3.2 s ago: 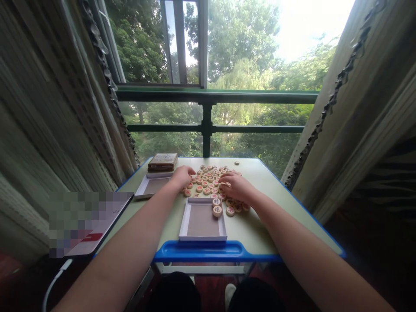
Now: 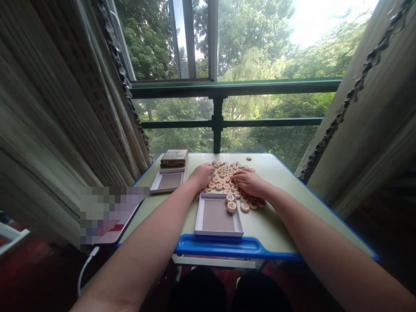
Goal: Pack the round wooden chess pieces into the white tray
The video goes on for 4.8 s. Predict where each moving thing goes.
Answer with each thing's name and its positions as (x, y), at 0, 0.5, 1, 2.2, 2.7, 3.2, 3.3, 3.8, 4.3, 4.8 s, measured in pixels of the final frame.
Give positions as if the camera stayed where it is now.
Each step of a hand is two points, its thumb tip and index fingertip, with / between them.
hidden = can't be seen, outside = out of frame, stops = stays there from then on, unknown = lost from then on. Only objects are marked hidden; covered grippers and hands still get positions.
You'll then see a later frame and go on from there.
left hand: (213, 173)/(216, 174) (215, 175)/(216, 176) (210, 176)/(215, 175) (222, 178)/(227, 181) (226, 184)/(231, 190) (225, 182)/(232, 184) (226, 184)/(233, 186) (226, 183)/(232, 188) (221, 188)/(221, 192) (221, 189)/(218, 194)
right hand: (237, 181)/(229, 181) (238, 179)/(232, 176) (235, 180)/(234, 181) (256, 182)/(256, 183) (248, 188)/(246, 186) (259, 185)/(254, 181) (260, 187)/(253, 183) (255, 197)/(251, 191) (256, 196)/(249, 193) (250, 198)/(245, 196)

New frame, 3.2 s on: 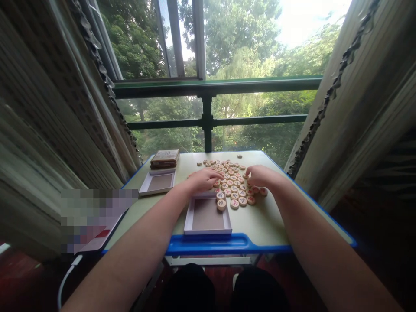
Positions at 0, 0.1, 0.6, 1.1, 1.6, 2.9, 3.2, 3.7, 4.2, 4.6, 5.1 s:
round wooden chess piece with dark character: hidden hidden hidden hidden hidden hidden hidden hidden (217, 171) (218, 170) (218, 179)
left hand: (215, 180)/(223, 181) (217, 181)/(224, 183) (216, 181)/(223, 185) (212, 186)/(212, 190) (211, 187)/(208, 192) (204, 176)/(214, 176) (205, 177)/(214, 177) (212, 174)/(214, 175) (217, 175)/(219, 173) (218, 175)/(219, 170) (218, 183)/(215, 182)
right hand: (249, 181)/(245, 177) (250, 183)/(244, 179) (245, 193)/(241, 188) (245, 192)/(239, 189) (240, 194)/(236, 192) (225, 177)/(226, 177) (226, 176)/(226, 176) (225, 172)/(224, 168) (219, 174)/(219, 170) (220, 172)/(221, 167) (220, 180)/(219, 177)

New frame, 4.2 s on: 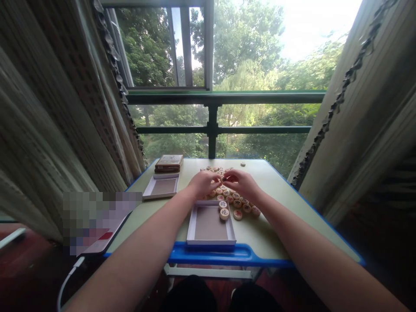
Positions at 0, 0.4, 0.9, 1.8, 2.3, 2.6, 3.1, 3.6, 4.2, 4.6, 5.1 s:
round wooden chess piece with dark character: (221, 179) (221, 178) (221, 187) (215, 219) (218, 225) (224, 227) stops
left hand: (221, 183)/(222, 181) (222, 182)/(223, 178) (222, 191)/(219, 189) (212, 219)/(210, 213) (216, 227)/(213, 222) (223, 231)/(212, 222) (223, 231)/(211, 221) (224, 231)/(210, 219) (227, 229)/(211, 218) (227, 185)/(221, 187) (221, 182)/(220, 182)
right hand: (223, 182)/(223, 177) (224, 180)/(225, 175) (224, 188)/(222, 185) (224, 209)/(220, 205) (227, 178)/(226, 183) (229, 177)/(230, 186) (232, 177)/(232, 184) (234, 175)/(234, 181) (234, 175)/(234, 182) (233, 180)/(233, 184) (232, 184)/(229, 186)

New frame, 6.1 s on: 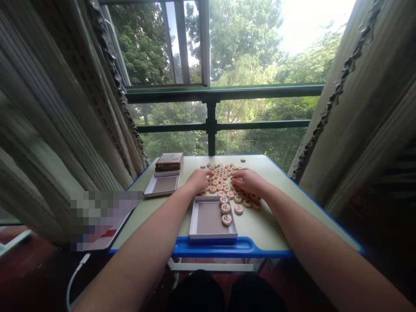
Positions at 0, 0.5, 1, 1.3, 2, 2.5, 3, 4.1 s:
left hand: (205, 181)/(213, 175) (203, 182)/(211, 176) (203, 178)/(213, 173) (213, 177)/(218, 175) (216, 176)/(217, 178) (217, 177)/(218, 179) (214, 177)/(215, 181) (221, 178)/(219, 172)
right hand: (232, 179)/(230, 182) (234, 179)/(231, 178) (238, 177)/(231, 176) (238, 172)/(234, 172) (234, 172)/(235, 178) (232, 172)/(235, 179) (233, 172)/(235, 180) (226, 180)/(224, 177)

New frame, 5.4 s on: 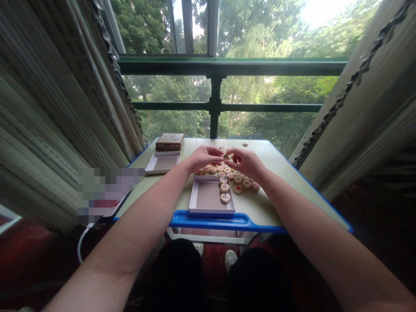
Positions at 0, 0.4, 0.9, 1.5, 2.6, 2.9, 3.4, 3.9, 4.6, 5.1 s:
round wooden chess piece: (225, 157) (224, 158) (220, 168) (216, 169) (220, 160) (220, 160) (218, 159) (233, 162) (228, 162) (224, 161)
left hand: (225, 161)/(224, 156) (226, 161)/(224, 157) (218, 173)/(217, 173) (214, 177)/(211, 176) (219, 161)/(220, 163) (217, 159)/(218, 161) (223, 160)/(220, 154) (232, 159)/(232, 157) (227, 166)/(227, 159) (224, 164)/(221, 156)
right hand: (225, 162)/(225, 157) (225, 162)/(225, 157) (228, 161)/(230, 159) (228, 161)/(230, 160) (228, 163)/(231, 161) (229, 166)/(231, 164) (230, 152)/(232, 151) (235, 165)/(234, 162) (231, 166)/(231, 157) (231, 167)/(229, 163)

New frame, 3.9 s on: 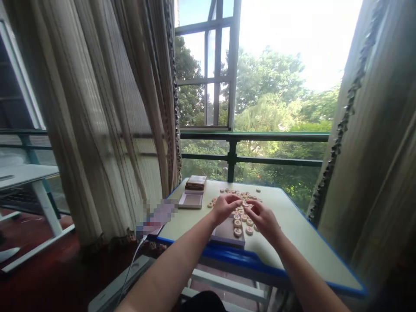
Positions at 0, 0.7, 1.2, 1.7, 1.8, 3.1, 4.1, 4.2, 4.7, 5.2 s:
left hand: (243, 200)/(243, 198) (241, 205)/(241, 200) (238, 203)/(236, 197) (241, 207)/(241, 201) (241, 207)/(241, 202) (239, 209)/(239, 205) (237, 206)/(236, 204) (238, 207)/(237, 205) stops
right hand: (245, 204)/(245, 203) (244, 205)/(244, 199) (243, 206)/(243, 204) (241, 208)/(242, 204) (242, 208)/(242, 205) (242, 211)/(242, 206) stops

